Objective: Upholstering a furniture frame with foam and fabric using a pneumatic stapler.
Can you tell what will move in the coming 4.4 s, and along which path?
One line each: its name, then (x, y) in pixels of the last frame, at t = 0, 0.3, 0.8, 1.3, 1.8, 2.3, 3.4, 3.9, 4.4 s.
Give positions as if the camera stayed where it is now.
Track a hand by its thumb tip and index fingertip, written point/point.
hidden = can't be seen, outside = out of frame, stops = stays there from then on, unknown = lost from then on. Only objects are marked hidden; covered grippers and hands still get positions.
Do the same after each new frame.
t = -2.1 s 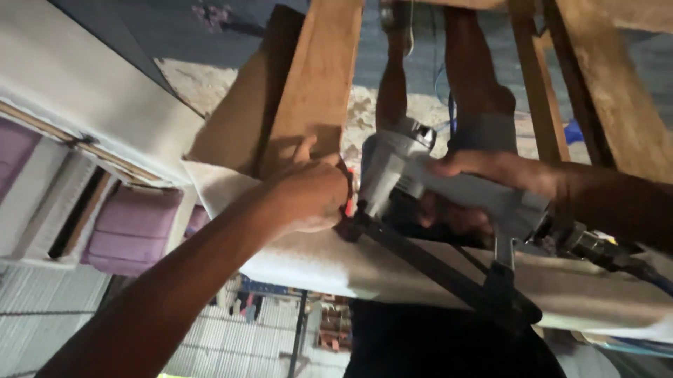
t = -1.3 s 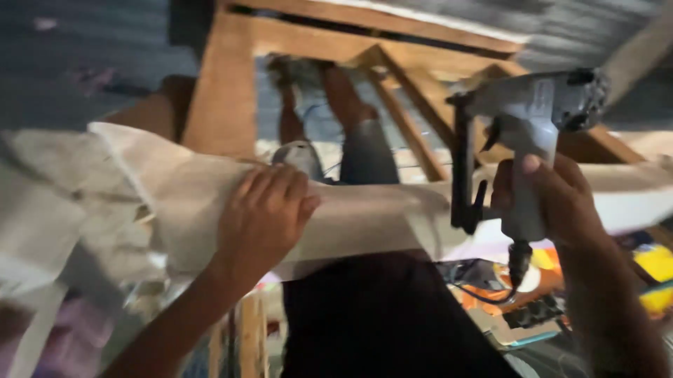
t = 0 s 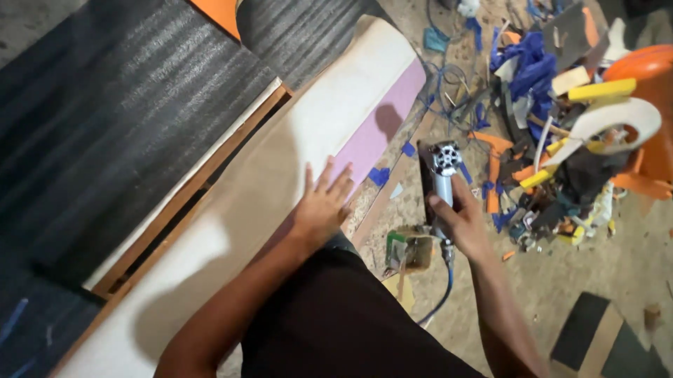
gray pneumatic stapler: (442, 189) (431, 73) (426, 44) outside outside (337, 19) (316, 43) (304, 57) (295, 71)
left hand: (350, 210)/(350, 177) (389, 186)/(385, 165) (363, 149)/(376, 145) (269, 57)/(262, 63) (336, 75)/(340, 90) (343, 97)/(348, 104) (323, 106)/(328, 126) (318, 124)/(326, 140) (312, 143)/(312, 157)
right hand: (433, 201)/(434, 190) (428, 99)/(439, 58) (425, 64)/(425, 47) outside outside (326, 19)/(348, 22) (304, 46)/(325, 57) (294, 62)/(316, 67) (282, 72)/(303, 78)

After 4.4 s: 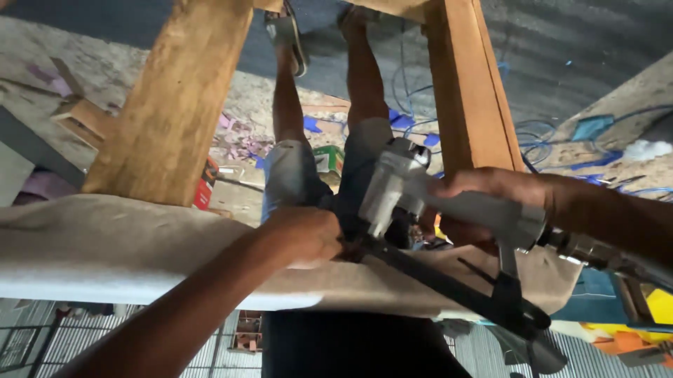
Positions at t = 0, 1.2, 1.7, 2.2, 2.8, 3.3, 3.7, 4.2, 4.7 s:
gray pneumatic stapler: (447, 215) (383, 196) (349, 185) (351, 187) (327, 186) (330, 194) (356, 171) outside outside
left hand: (337, 247)/(319, 249) (268, 232)/(258, 229) (229, 227)/(241, 214) (227, 228)/(247, 190) (206, 216)/(221, 200) (211, 133)/(224, 127) (114, 254)/(118, 237) (286, 286)/(301, 245) (288, 275)/(285, 226)
right hand: (444, 186)/(435, 229) (367, 166)/(364, 196) (342, 165)/(332, 210) (350, 164)/(331, 208) (341, 171)/(316, 219) (348, 170)/(324, 187) (352, 156)/(335, 164) outside/(541, 364) outside

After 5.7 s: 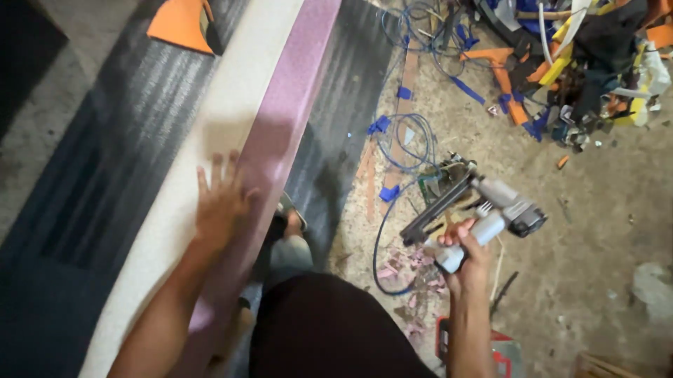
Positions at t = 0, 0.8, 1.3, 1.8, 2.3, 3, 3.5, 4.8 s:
gray pneumatic stapler: (484, 220) (471, 258) (378, 144) (361, 84) (341, 47) (348, 41) (332, 28) (342, 53)
left hand: (257, 191)/(241, 160) (277, 249)/(267, 218) (219, 125)/(216, 112) outside/(252, 2) outside outside (329, 8)/outside (346, 10)/outside
right hand: (461, 232)/(465, 228) (453, 258)/(458, 254) (364, 143)/(367, 147) (348, 78)/(348, 81) (331, 38)/(328, 42) (335, 30)/(335, 34) (323, 25)/(323, 28) (335, 50)/(322, 55)

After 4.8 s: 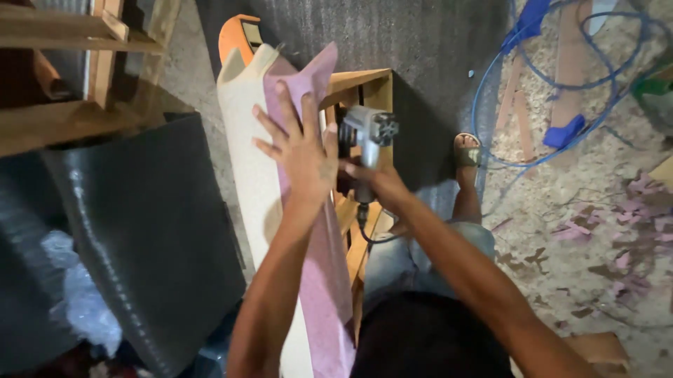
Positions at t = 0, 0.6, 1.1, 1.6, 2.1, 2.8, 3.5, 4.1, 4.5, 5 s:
gray pneumatic stapler: (365, 147) (366, 167) (375, 159) (363, 155) (393, 166) (365, 165) (374, 230) (369, 226) (381, 216) (379, 196)
left hand: (331, 126)/(309, 95) (240, 162)/(234, 140) (301, 169)/(283, 142) (335, 161)/(316, 130) (317, 161)/(300, 140) (323, 165)/(307, 137) (332, 203)/(323, 177) (248, 173)/(263, 150) (288, 215)/(271, 189) (342, 232)/(334, 209)
right hand: (349, 168)/(342, 164) (348, 173)/(350, 161) (352, 179)/(353, 167) (337, 176)/(341, 166) (403, 151)/(369, 170) (376, 147)/(363, 166) (360, 233)/(360, 224) (354, 230)/(358, 222) (366, 223)/(364, 208) (364, 206)/(360, 198)

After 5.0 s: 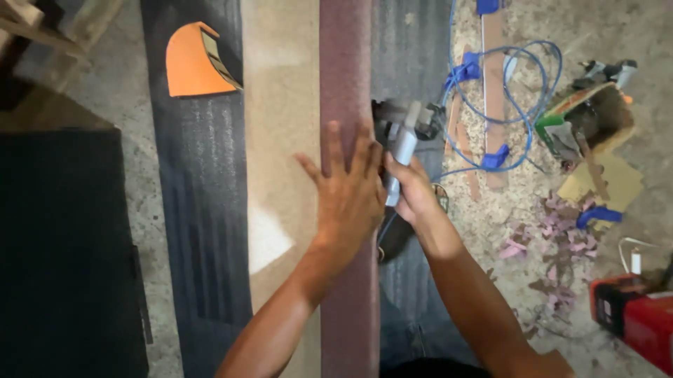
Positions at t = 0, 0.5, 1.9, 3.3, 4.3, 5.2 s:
gray pneumatic stapler: (404, 145) (387, 133) (392, 163) (384, 175) (394, 203) (596, 209)
left hand: (379, 171)/(371, 141) (329, 103)/(301, 77) (361, 132)/(381, 72) (365, 175)/(337, 144) (360, 178)/(387, 129) (525, 221)/(530, 187)
right hand: (387, 157)/(379, 154) (369, 149)/(377, 129) (395, 153)/(391, 164) (373, 191)/(371, 188) (396, 190)/(395, 205) (591, 206)/(571, 208)

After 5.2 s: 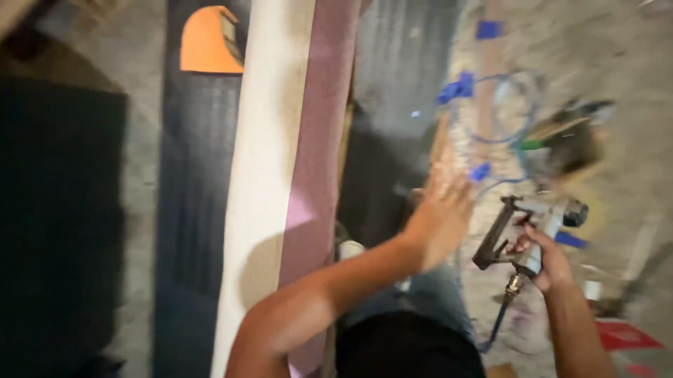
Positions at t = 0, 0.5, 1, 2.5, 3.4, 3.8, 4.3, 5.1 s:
gray pneumatic stapler: (536, 231) (537, 318) (508, 328) hidden (437, 327) (449, 348) outside outside
left hand: (460, 222)/(469, 195) (347, 113)/(354, 85) (352, 185)/(356, 167) (290, 330)/(278, 299) (311, 362)/(304, 332) outside outside outside
right hand: (532, 227)/(518, 228) (544, 325)/(540, 328) (523, 343)/(523, 345) (444, 319)/(446, 312) (439, 350)/(442, 341) (452, 356)/(457, 351) outside outside

